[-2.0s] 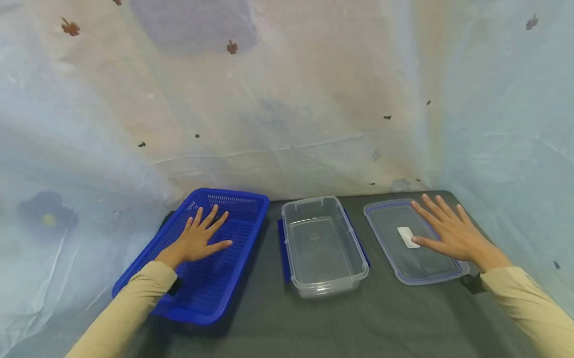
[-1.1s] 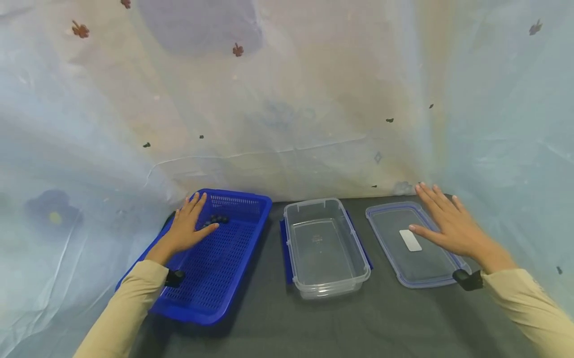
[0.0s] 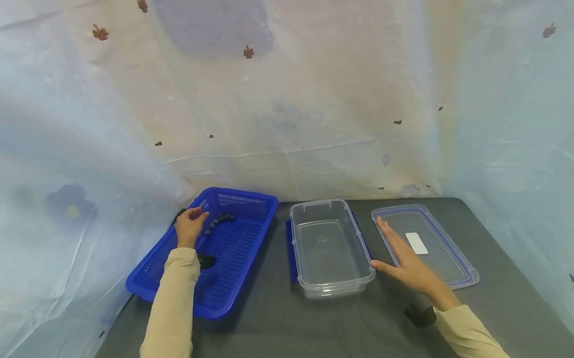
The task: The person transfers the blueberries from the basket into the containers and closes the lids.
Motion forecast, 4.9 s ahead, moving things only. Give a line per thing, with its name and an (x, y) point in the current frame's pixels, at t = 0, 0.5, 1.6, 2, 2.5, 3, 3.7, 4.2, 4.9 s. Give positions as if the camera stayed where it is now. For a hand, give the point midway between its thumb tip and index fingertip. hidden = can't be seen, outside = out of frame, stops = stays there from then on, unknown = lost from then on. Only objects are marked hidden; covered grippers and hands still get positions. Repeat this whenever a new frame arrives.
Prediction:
dark blueberry: (207, 233) hidden (208, 231) (208, 231) (212, 225) (216, 207) (245, 187) (290, 180) (329, 191)
left hand: (198, 212) (201, 223) (204, 234) (204, 234) (204, 224) (210, 206) (240, 187) (286, 179) (325, 191)
right hand: (373, 243) (363, 253) (356, 263) (355, 263) (350, 259) (350, 257) stops

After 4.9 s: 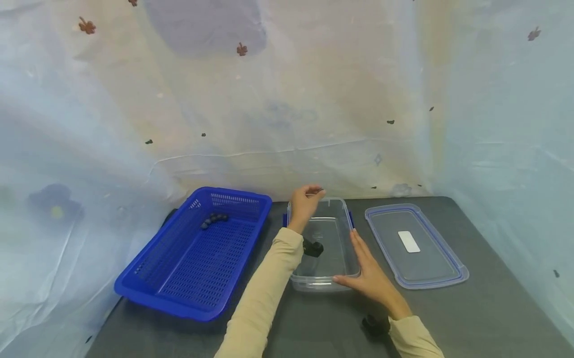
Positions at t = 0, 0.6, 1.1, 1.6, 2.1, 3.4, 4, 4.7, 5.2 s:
dark blueberry: (324, 191) (333, 209) (332, 222) (333, 230) (338, 223) stops
left hand: (319, 190) (329, 209) (329, 225) (330, 231) (331, 221) (276, 177) (230, 185) (219, 210) (222, 218)

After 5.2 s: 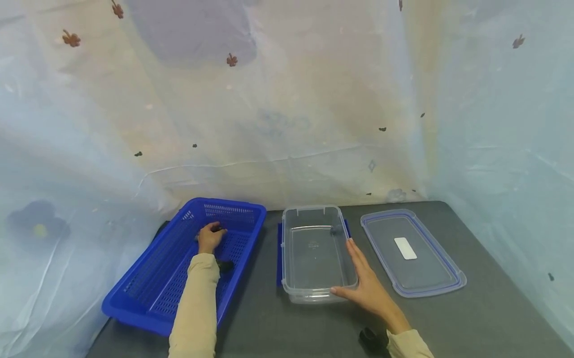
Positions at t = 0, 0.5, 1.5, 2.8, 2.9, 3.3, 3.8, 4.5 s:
dark blueberry: (219, 228) (220, 230) (223, 231) (223, 207) (226, 204) (241, 198) (271, 199) (310, 202)
left hand: (216, 228) (217, 231) (217, 230) (219, 205) (222, 203) (236, 196) (270, 194) (309, 197)

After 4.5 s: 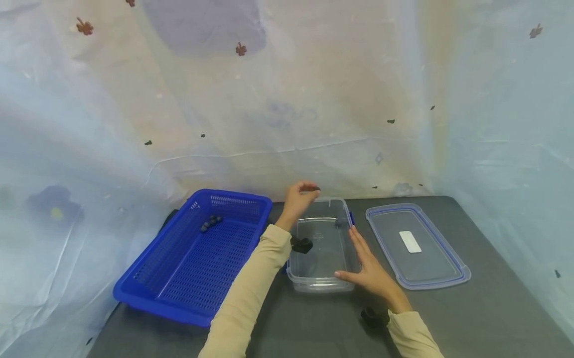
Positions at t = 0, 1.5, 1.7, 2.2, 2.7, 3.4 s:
dark blueberry: (318, 190) (330, 224) (330, 227) (315, 228) stops
left hand: (314, 190) (324, 227) (324, 227) (323, 213) (316, 192) (276, 179)

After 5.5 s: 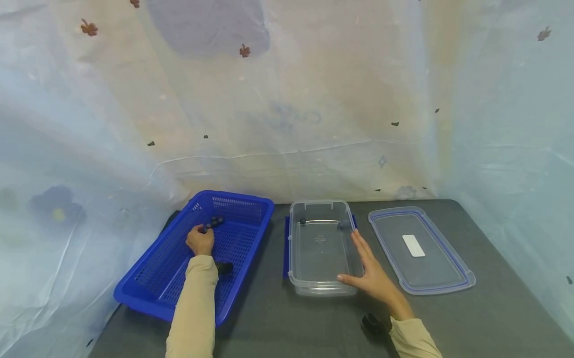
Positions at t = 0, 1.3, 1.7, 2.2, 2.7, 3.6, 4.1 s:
dark blueberry: (204, 230) (208, 233) (209, 233) (211, 224) (216, 209) (231, 190) (259, 182)
left hand: (201, 229) (203, 235) (205, 234) (206, 223) (211, 209) (228, 190) (253, 183)

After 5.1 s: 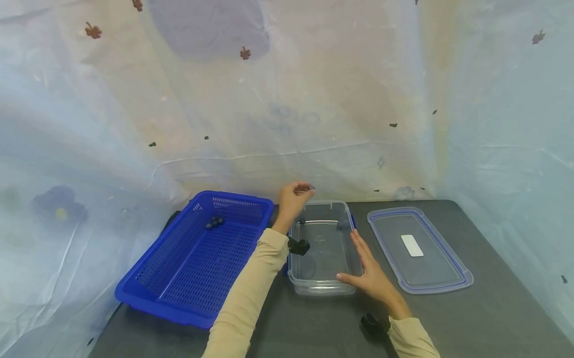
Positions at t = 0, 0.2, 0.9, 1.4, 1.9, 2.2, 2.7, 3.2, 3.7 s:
dark blueberry: (312, 188) (318, 193) (328, 216) (328, 228) (327, 234) stops
left hand: (309, 189) (316, 194) (326, 217) (325, 230) (324, 233) (324, 223) (322, 202) (307, 193) (278, 188)

